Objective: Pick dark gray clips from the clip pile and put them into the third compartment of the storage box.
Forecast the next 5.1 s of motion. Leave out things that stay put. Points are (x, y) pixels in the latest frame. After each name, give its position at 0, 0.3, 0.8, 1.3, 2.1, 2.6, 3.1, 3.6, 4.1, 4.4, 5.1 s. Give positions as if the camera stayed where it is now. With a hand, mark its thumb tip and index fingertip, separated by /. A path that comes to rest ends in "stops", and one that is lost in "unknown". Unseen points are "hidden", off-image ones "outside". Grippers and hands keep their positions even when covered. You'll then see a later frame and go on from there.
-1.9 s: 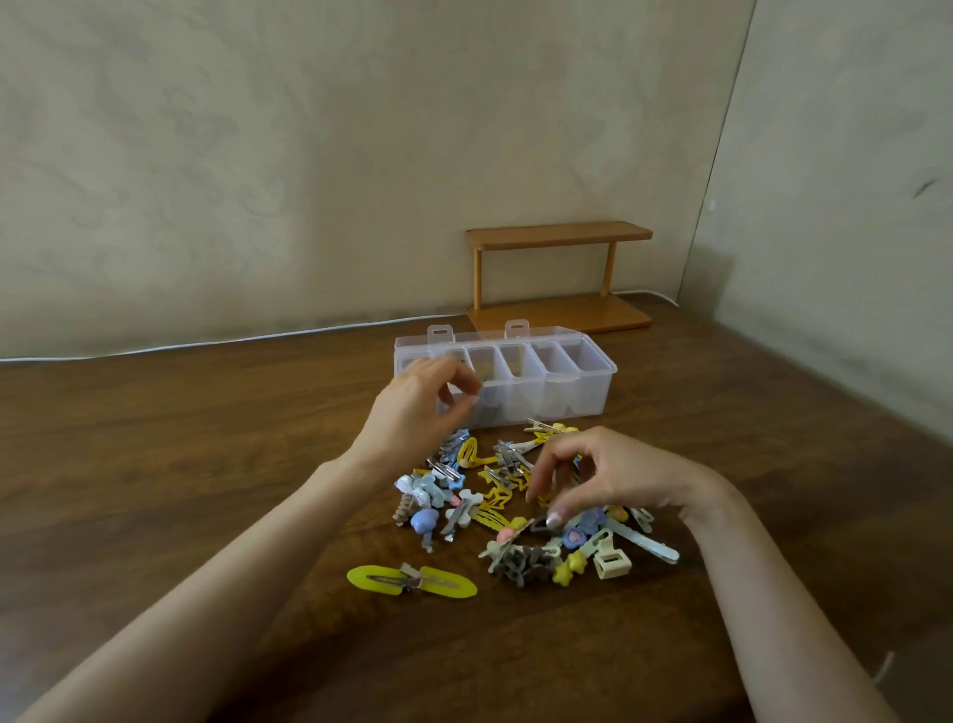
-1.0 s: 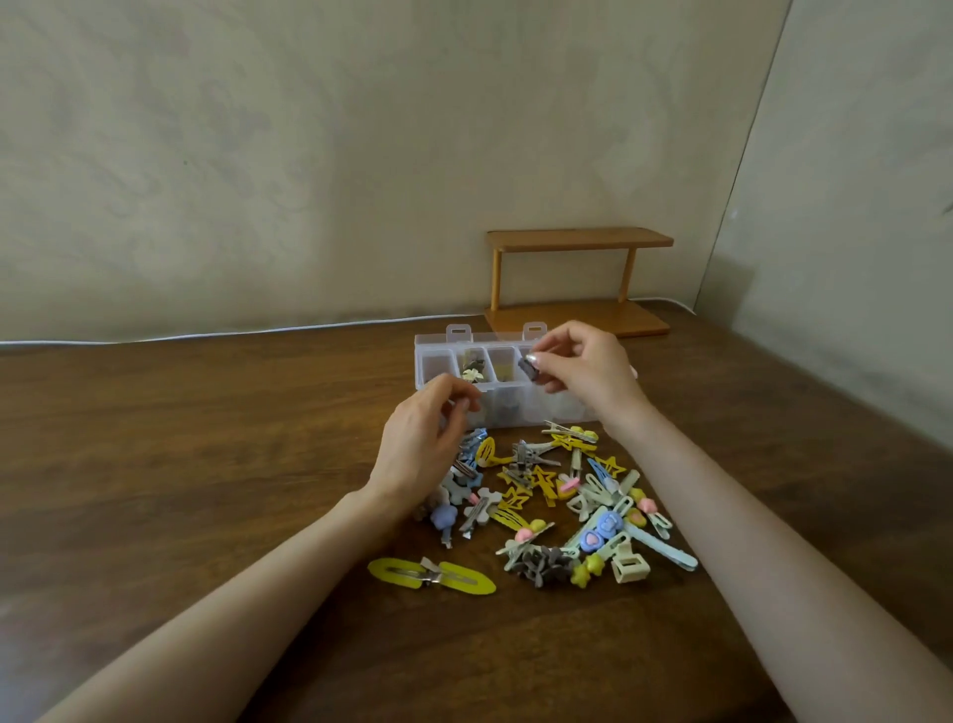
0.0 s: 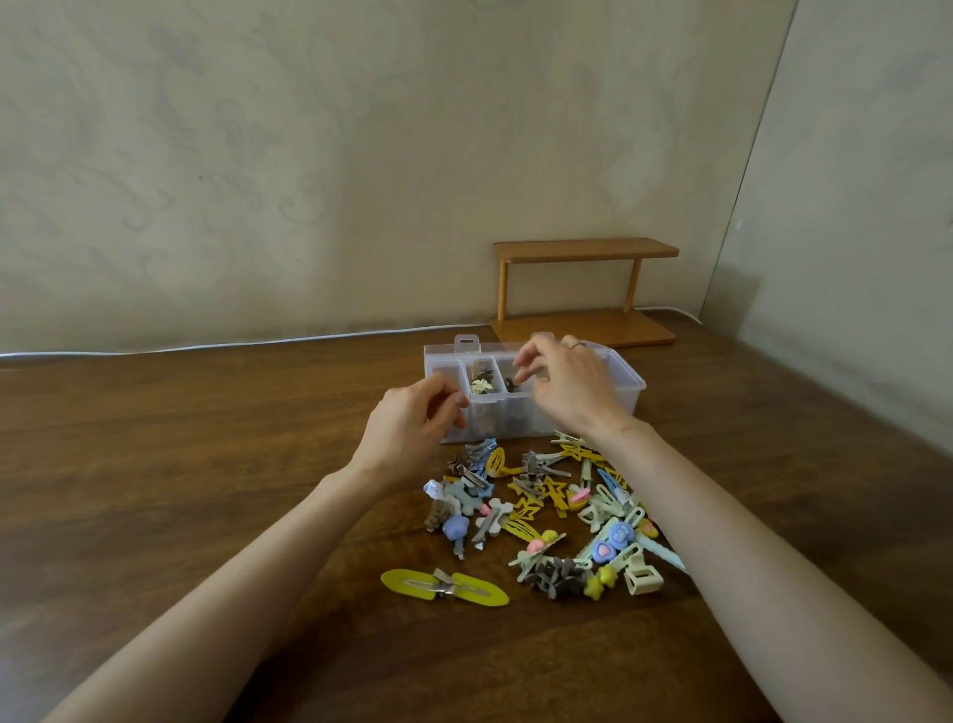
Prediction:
small dark gray clip: hidden hidden (444, 453) (450, 438) (529, 355) (513, 384) hidden hidden hidden hidden hidden
gray-brown claw clip: (438, 514) (438, 514) (438, 514) (438, 514) (438, 514) (438, 514) (432, 516) (530, 369) (512, 379) stops
left hand: (459, 395)/(464, 407) (468, 425)/(467, 423) (461, 453)/(463, 448) (456, 427)/(456, 424) (473, 404)/(475, 407) (461, 399)/(463, 404) (448, 401)/(447, 404) (472, 414)/(474, 415) (499, 423)/(498, 429) (516, 442)/(514, 444) (548, 605)/(555, 548)
right hand: (540, 377)/(517, 361) (537, 399)/(508, 363) (537, 399)/(509, 381) (507, 421)/(488, 416) (535, 357)/(539, 356) (513, 369)/(510, 367) (440, 509)/(415, 503) (525, 382)/(527, 371) (534, 352)/(525, 345) (548, 393)/(537, 390) (560, 540)/(571, 528)

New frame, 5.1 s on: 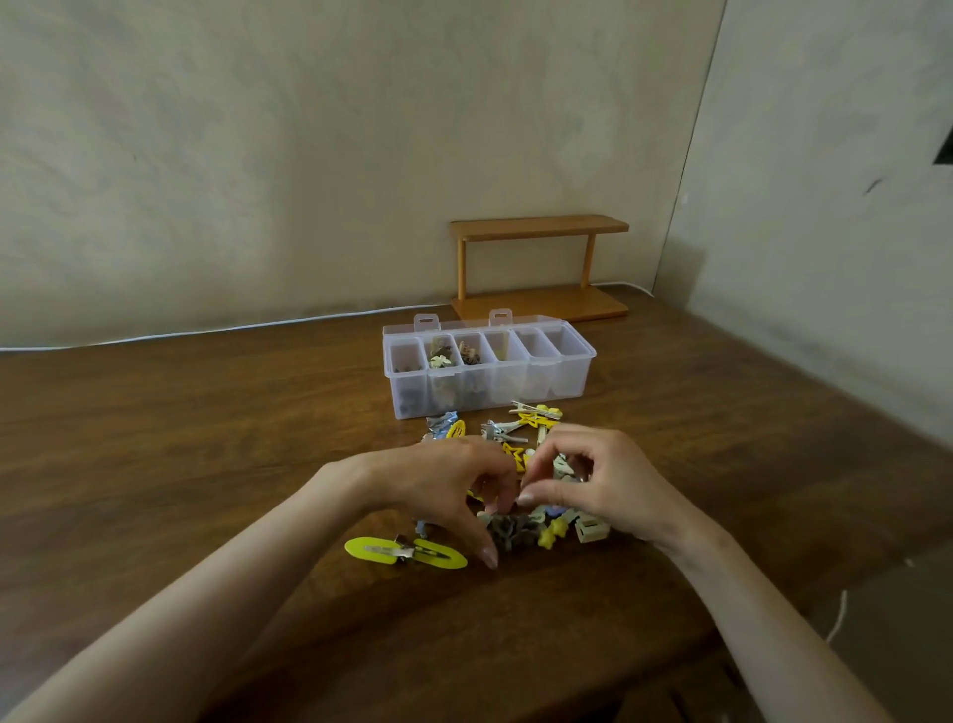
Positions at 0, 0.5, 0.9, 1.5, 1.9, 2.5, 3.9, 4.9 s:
olive gray claw clip: (503, 531) (480, 476) (451, 439) (432, 376) (419, 331) (441, 354) (428, 349) (428, 349)
olive gray claw clip: (526, 529) (524, 505) (506, 446) (512, 435) (495, 441) (493, 443) (458, 347) (435, 342)
left hand: (505, 557)/(511, 506) (474, 474)/(489, 461) (452, 430)/(465, 433) (469, 433)/(466, 424) (431, 340)/(418, 320) (410, 344)/(447, 345) (396, 336)/(416, 336) (390, 337)/(409, 340)
right hand: (514, 497)/(524, 486) (506, 518)/(507, 496) (489, 449)/(495, 443) (506, 423)/(500, 418) (496, 433)/(489, 426) (490, 447)/(484, 429) (468, 355)/(473, 353) (448, 348)/(448, 348)

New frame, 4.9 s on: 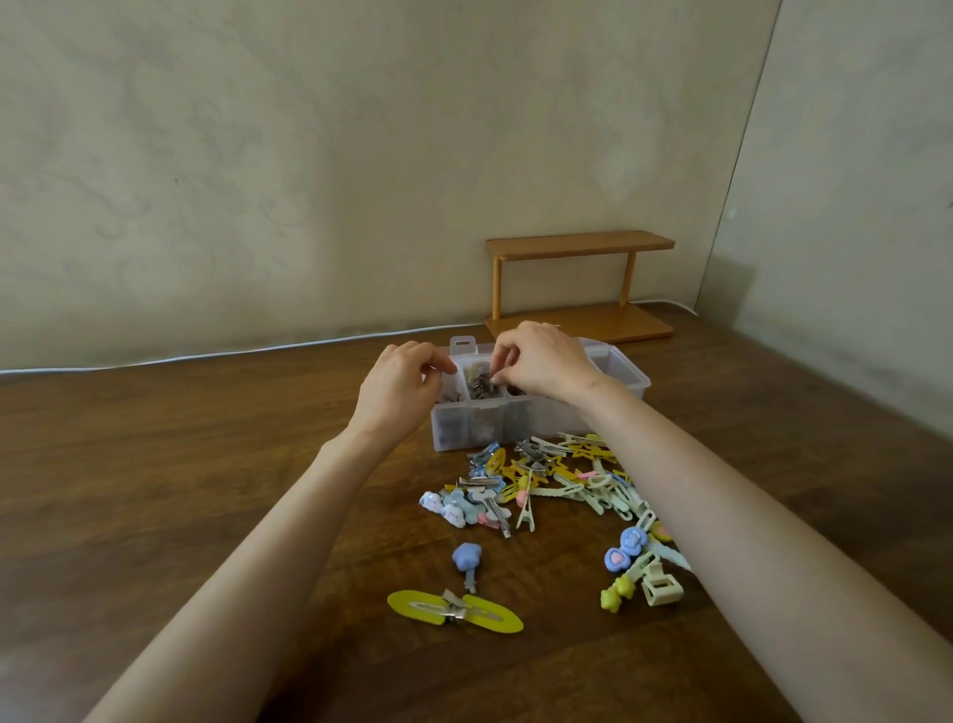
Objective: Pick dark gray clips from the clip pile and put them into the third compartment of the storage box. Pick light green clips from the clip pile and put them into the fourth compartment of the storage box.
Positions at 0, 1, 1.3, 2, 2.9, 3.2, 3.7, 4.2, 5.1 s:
translucent compartment storage box: (536, 398) (534, 397) (536, 399) (515, 398) stops
cream square claw clip: (661, 589) (661, 589) (661, 589) (661, 589) (671, 584) (573, 425) (425, 397) stops
left hand: (431, 364)/(449, 367) (454, 382)/(450, 357) (454, 383)/(441, 362) (511, 382)/(511, 361) (688, 577)/(681, 547) (582, 422)/(567, 412) (412, 370)/(415, 370) (481, 377)/(483, 375) (525, 439)/(529, 433)
right hand: (490, 376)/(490, 375) (634, 366)/(628, 356) (638, 372)/(631, 356) (621, 376)/(615, 362) (620, 380)/(616, 368) (619, 379)/(615, 368) (617, 380)/(616, 368) (616, 382)/(615, 369) (589, 419)/(580, 416)

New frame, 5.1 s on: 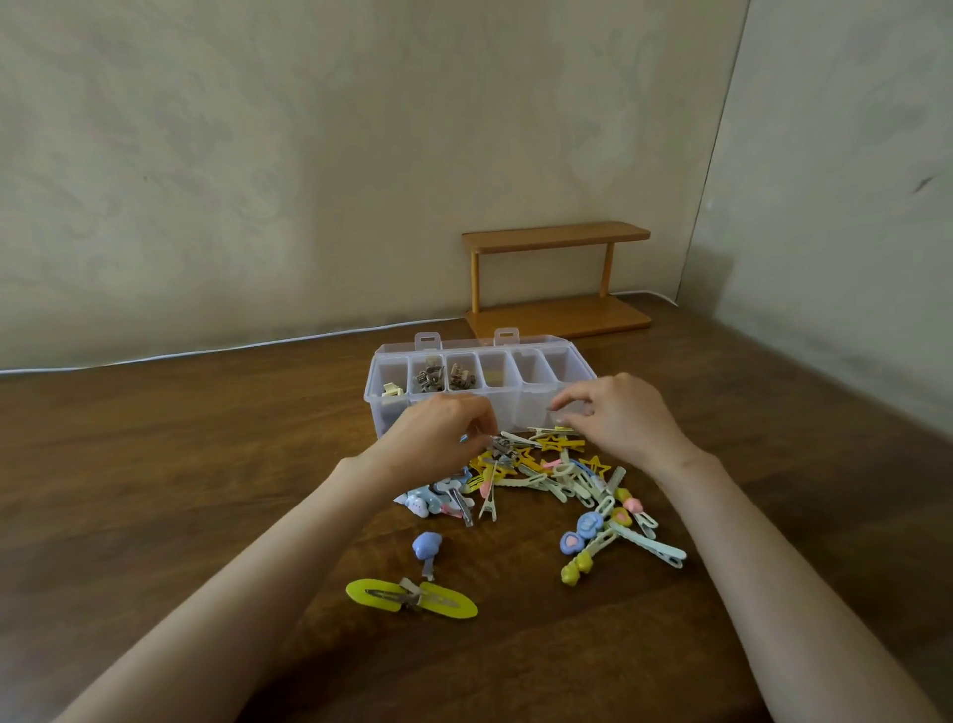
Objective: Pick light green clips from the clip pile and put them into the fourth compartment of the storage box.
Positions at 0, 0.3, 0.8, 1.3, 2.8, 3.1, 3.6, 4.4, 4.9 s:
light green clip with yellow beads: (551, 431) (549, 434) (522, 415) (489, 342) (495, 379) (495, 379) (495, 379) hidden hidden
light green hair clip: hidden hidden hidden hidden (567, 456) (565, 457) (556, 431) (539, 386) (494, 384)
left hand: (491, 430)/(496, 424) (500, 413)/(505, 409) (524, 422)/(520, 408) (496, 326)/(491, 320) (511, 434)/(517, 429) (506, 437)/(504, 425) (514, 433)/(508, 424) (520, 399)/(521, 400) (476, 352)/(470, 361)
right hand: (555, 409)/(547, 406) (555, 430)/(553, 425) (530, 419)/(528, 417) (567, 365)/(559, 375) (578, 437)/(565, 427) (562, 463)/(552, 457) (540, 470)/(533, 459) (554, 387)/(555, 375) (543, 417)/(529, 411)

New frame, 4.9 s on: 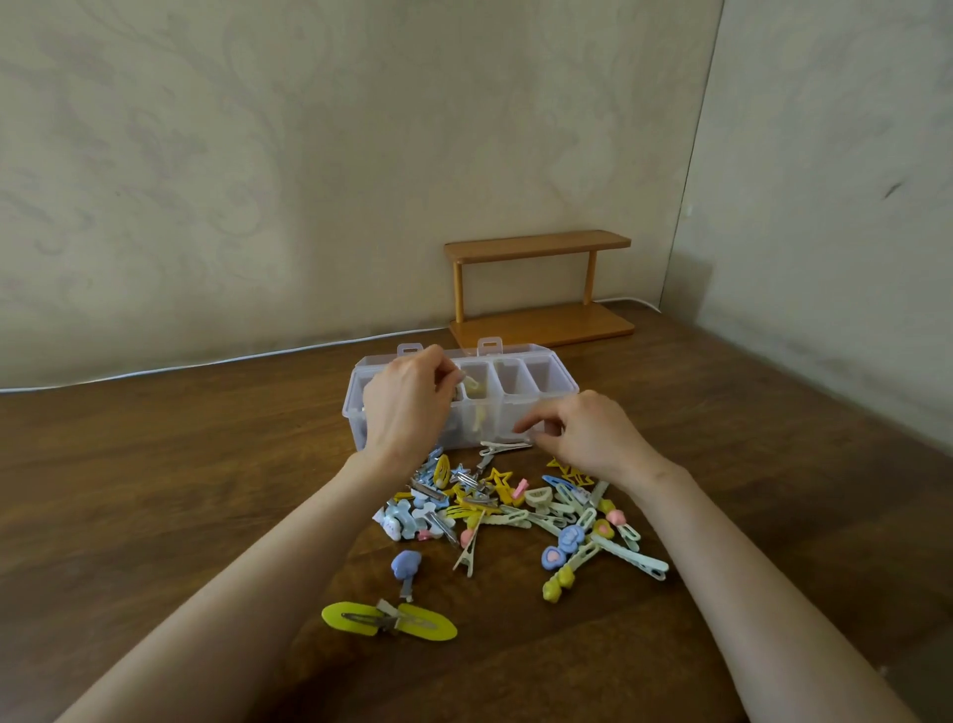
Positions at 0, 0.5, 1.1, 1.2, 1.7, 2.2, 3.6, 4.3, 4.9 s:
light green hair clip: (506, 446) (506, 461) (506, 439) (504, 437) (459, 352) (475, 404) hidden hidden hidden
light green wavy hair clip: (503, 520) (503, 520) (503, 520) (503, 520) (503, 520) (503, 520) (494, 488) (466, 379) (477, 402)
light green hair clip: (543, 523) (543, 523) (543, 523) (543, 523) (543, 523) (543, 523) (543, 523) (543, 523) (536, 479)
left hand: (455, 364)/(450, 373) (479, 387)/(469, 392) (499, 431)/(488, 422) (500, 431)/(487, 422) (468, 355)/(449, 355) (461, 388)/(458, 386) (477, 462)/(470, 456) (441, 367)/(435, 376) (464, 376)/(456, 378)
right hand: (525, 428)/(511, 423) (515, 450)/(515, 446) (519, 449)/(521, 443) (518, 446)/(520, 441) (548, 378)/(538, 370) (530, 397)/(521, 394) (499, 491)/(504, 481) (528, 506)/(531, 478) (516, 460)/(524, 456)

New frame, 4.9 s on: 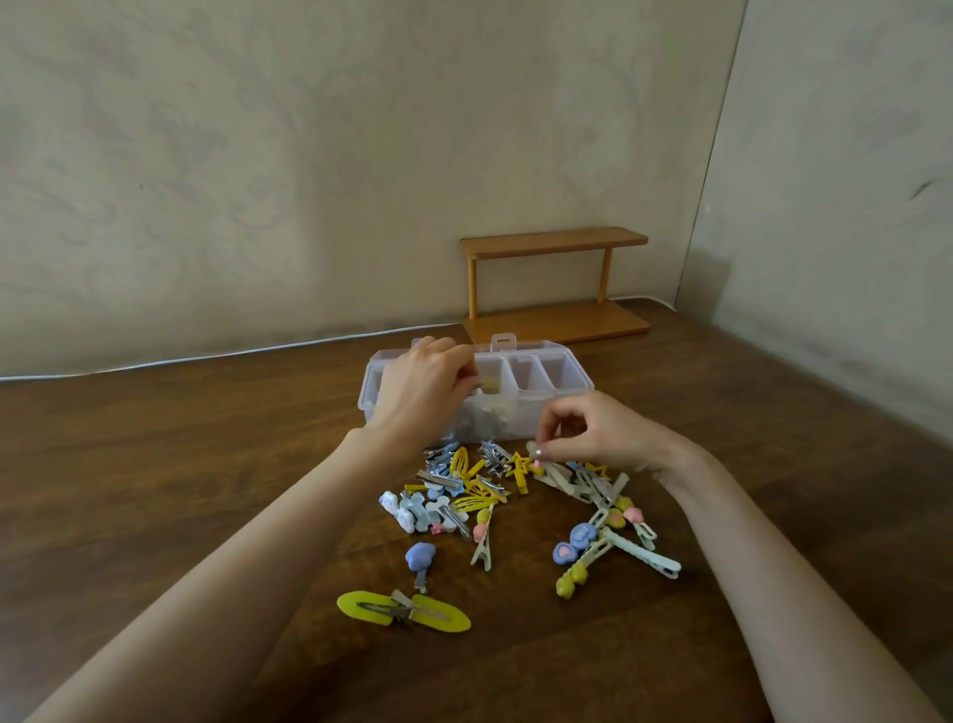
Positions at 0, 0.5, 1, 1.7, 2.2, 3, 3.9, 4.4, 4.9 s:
light green hair clip: (554, 474) (536, 406) (501, 385) (490, 388) hidden hidden hidden hidden hidden
light green hair clip: hidden (564, 487) (564, 487) (570, 483) (531, 410) (489, 365) (503, 385) (496, 387) (489, 389)
light green clip with orange flower: (615, 490) (615, 490) (615, 490) (615, 490) (615, 490) (615, 490) (615, 490) (615, 490) (557, 452)
left hand: (480, 371)/(471, 373) (472, 399)/(469, 397) (494, 390)/(483, 384) (496, 361)/(476, 360) (522, 403)/(520, 400) (485, 346)/(469, 352) (509, 360)/(497, 387) (504, 402)/(504, 399) (539, 433)/(530, 424)
right hand: (530, 455)/(538, 451) (551, 389)/(545, 378) (544, 419)/(546, 412) (551, 483)/(559, 476) (534, 417)/(531, 415) (554, 402)/(542, 396) (553, 402)/(541, 399) (570, 485)/(571, 471) (555, 422)/(555, 422)

